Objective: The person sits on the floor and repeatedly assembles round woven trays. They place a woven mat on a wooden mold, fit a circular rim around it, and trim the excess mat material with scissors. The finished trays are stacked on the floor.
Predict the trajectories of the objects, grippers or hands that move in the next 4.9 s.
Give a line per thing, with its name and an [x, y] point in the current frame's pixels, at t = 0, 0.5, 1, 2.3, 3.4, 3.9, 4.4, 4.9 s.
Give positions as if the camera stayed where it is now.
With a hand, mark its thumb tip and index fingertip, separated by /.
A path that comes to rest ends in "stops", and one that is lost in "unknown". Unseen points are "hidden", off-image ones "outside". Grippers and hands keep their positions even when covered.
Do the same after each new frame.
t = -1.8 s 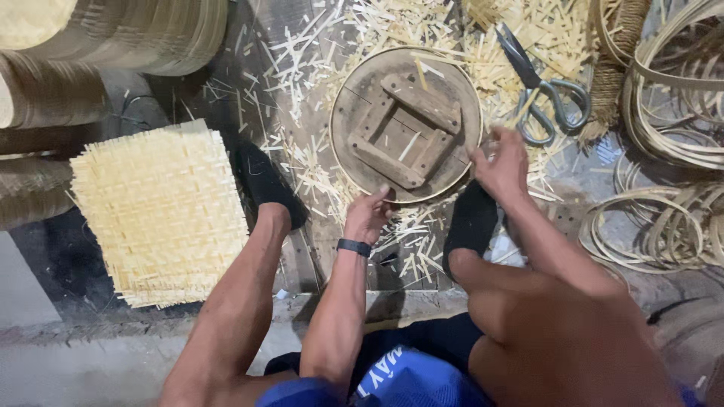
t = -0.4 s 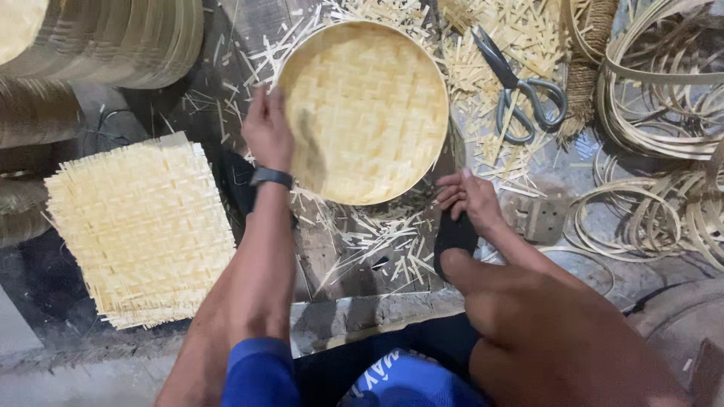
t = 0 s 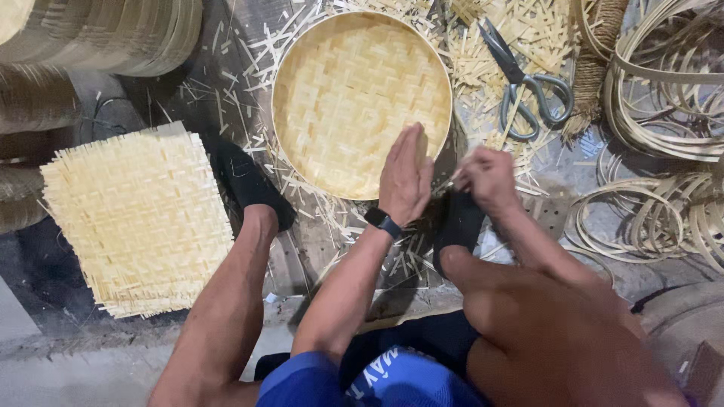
round woven bamboo tray: [362, 105] [386, 50] hidden hidden hidden hidden hidden hidden
woven bamboo mat: [138, 217] [138, 217] [138, 217] [138, 217] [380, 131] [378, 120] [415, 129] [379, 120]
left hand: [430, 157]/[416, 123] [350, 143]/[369, 127] [30, 25]/[41, 19] [84, 53]/[78, 42] [403, 223]/[411, 207] [314, 149]/[310, 145] [396, 200]/[397, 195] [315, 145]/[306, 138]
right hand: [459, 151]/[457, 163] [433, 205]/[433, 202] [429, 199]/[427, 197] [427, 203]/[426, 201] [453, 137]/[459, 128] [433, 139]/[458, 107] [388, 178]/[385, 141] [385, 172]/[382, 135]

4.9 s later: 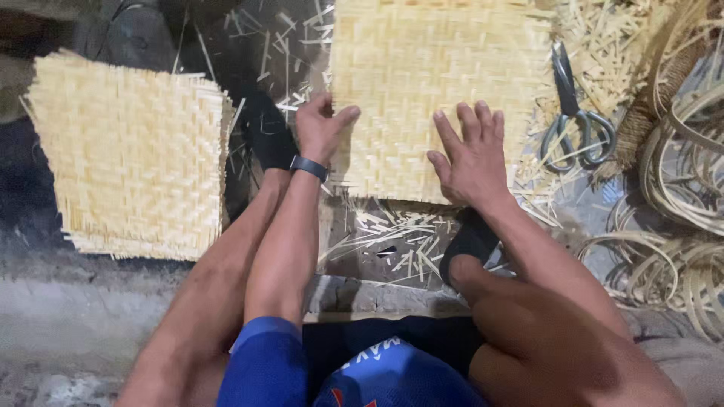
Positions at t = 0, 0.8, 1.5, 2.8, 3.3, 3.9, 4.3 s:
woven bamboo mat: [436, 96] [406, 87] [449, 129] stops
bamboo rim hoop: hidden outside [657, 83] [508, 110] [515, 136] [490, 144] [457, 105]
left hand: [355, 107]/[345, 96] [337, 106]/[320, 95] outside [365, 132]/[368, 170] [353, 65]/[383, 83] [324, 67]/[331, 106] [328, 82]/[335, 84]
right hand: [430, 155]/[438, 114] outside outside [719, 76]/[663, 62] outside/[649, 140] [681, 94]/[635, 135] [575, 99]/[590, 85]

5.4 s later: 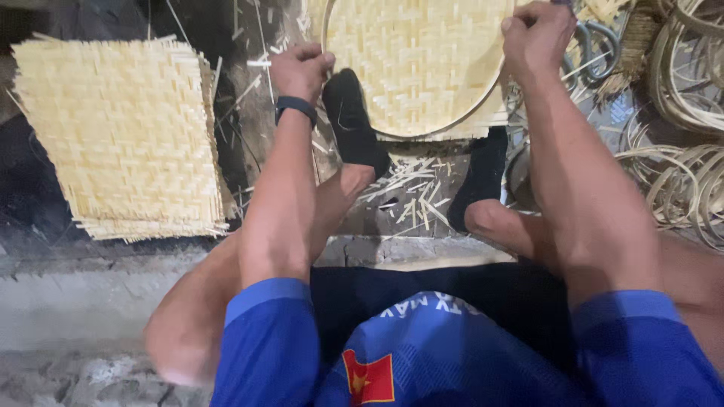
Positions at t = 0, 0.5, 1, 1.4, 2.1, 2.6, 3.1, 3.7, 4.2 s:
woven bamboo mat: [409, 57] [409, 57] [423, 23] [420, 23] [410, 35] [404, 54] [408, 40] [409, 66] [413, 33]
bamboo rim hoop: [415, 47] [416, 42] [420, 40] [412, 47] [407, 55] [399, 64] [419, 47] [419, 61] [413, 33]
right hand: [511, 23]/[514, 17] [508, 27]/[512, 21] [377, 142]/[378, 87] [381, 132]/[374, 96] outside outside outside outside [648, 46]/[650, 72]

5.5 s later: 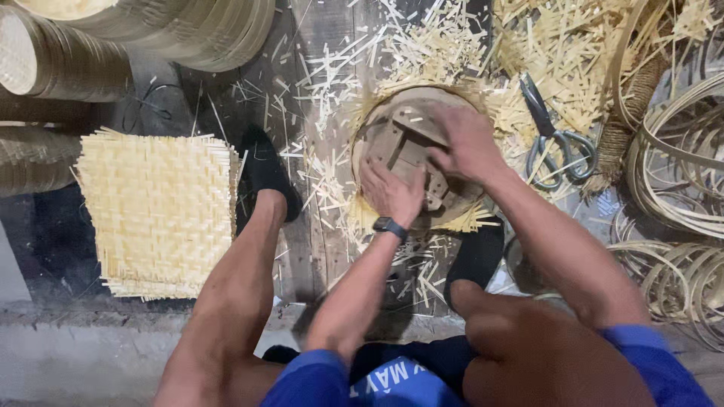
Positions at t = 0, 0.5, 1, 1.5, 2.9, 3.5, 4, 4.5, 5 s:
large metal scissors: [552, 136] [552, 136] [547, 149] [517, 146] [494, 121] [503, 135] [515, 137] [511, 135] [496, 125]
left hand: [409, 168]/[366, 149] [406, 174]/[388, 139] [474, 156]/[425, 120] [473, 175]/[455, 124] [442, 205]/[470, 159] [465, 180]/[431, 147] [453, 206]/[441, 161] [435, 224]/[441, 173] [455, 174]/[411, 132]
right hand: [437, 149]/[438, 107] [445, 163]/[446, 121] [540, 193]/[566, 170] [522, 167]/[545, 146] [514, 139]/[525, 117] [532, 140]/[527, 131] [537, 145]/[534, 132] [536, 139]/[537, 131] [531, 142]/[535, 147]

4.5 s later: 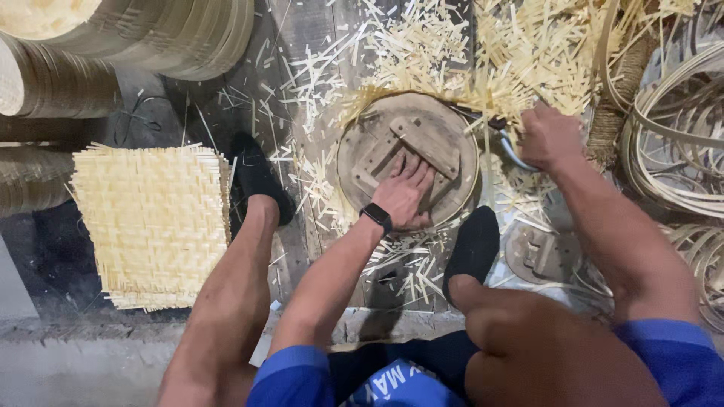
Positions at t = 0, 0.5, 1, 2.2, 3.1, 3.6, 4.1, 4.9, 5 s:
large metal scissors: [500, 124] [486, 114] [483, 117] [486, 121] [483, 117] [498, 120] [508, 117] [495, 118] [491, 114]
left hand: [425, 218]/[429, 167] [442, 168]/[395, 127] [444, 181]/[418, 126] [441, 177]/[402, 141] [439, 193]/[409, 146] [421, 209]/[419, 155] [406, 208]/[423, 168] [404, 215]/[423, 187] [405, 213]/[423, 188]
right hand: [525, 128]/[525, 119] [521, 131]/[526, 135] [500, 124]/[511, 107] [508, 132]/[513, 122] [511, 119]/[514, 124] [519, 123]/[518, 119] [530, 128]/[535, 125] [518, 127]/[512, 111] [511, 122]/[509, 106]

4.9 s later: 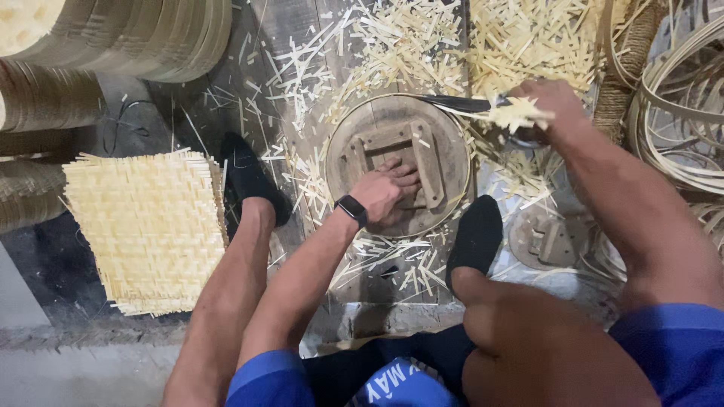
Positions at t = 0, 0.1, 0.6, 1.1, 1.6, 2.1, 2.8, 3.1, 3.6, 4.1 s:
round wooden mold: [397, 165] [397, 164] [398, 163] [408, 163] [408, 166] [392, 167] [412, 130] [412, 128] [403, 117] [495, 179]
woven bamboo mat: hidden hidden hidden hidden hidden hidden hidden hidden [369, 118] [346, 105]
bamboo rim hoop: hidden hidden hidden [402, 162] [401, 164] [391, 168] [411, 131] [412, 129] [378, 118] [346, 105]
large metal scissors: [492, 109] [488, 105] [525, 59] [556, 97] stops
left hand: [402, 213]/[420, 183] [403, 211]/[420, 185] [410, 192]/[409, 181] [425, 101]/[425, 92] [415, 98]/[411, 87] [332, 138]/[326, 139] [375, 187]/[377, 197] [391, 197]/[389, 203] [368, 189]/[346, 182] [279, 135]/[272, 123]
right hand: [517, 117]/[510, 101] [510, 112]/[507, 95] [533, 94]/[539, 82] [466, 165]/[475, 160] [464, 161]/[471, 164] [473, 178]/[481, 162] [476, 166]/[477, 160] [475, 164]/[479, 165] [435, 151]/[424, 133] [534, 156]/[493, 144]

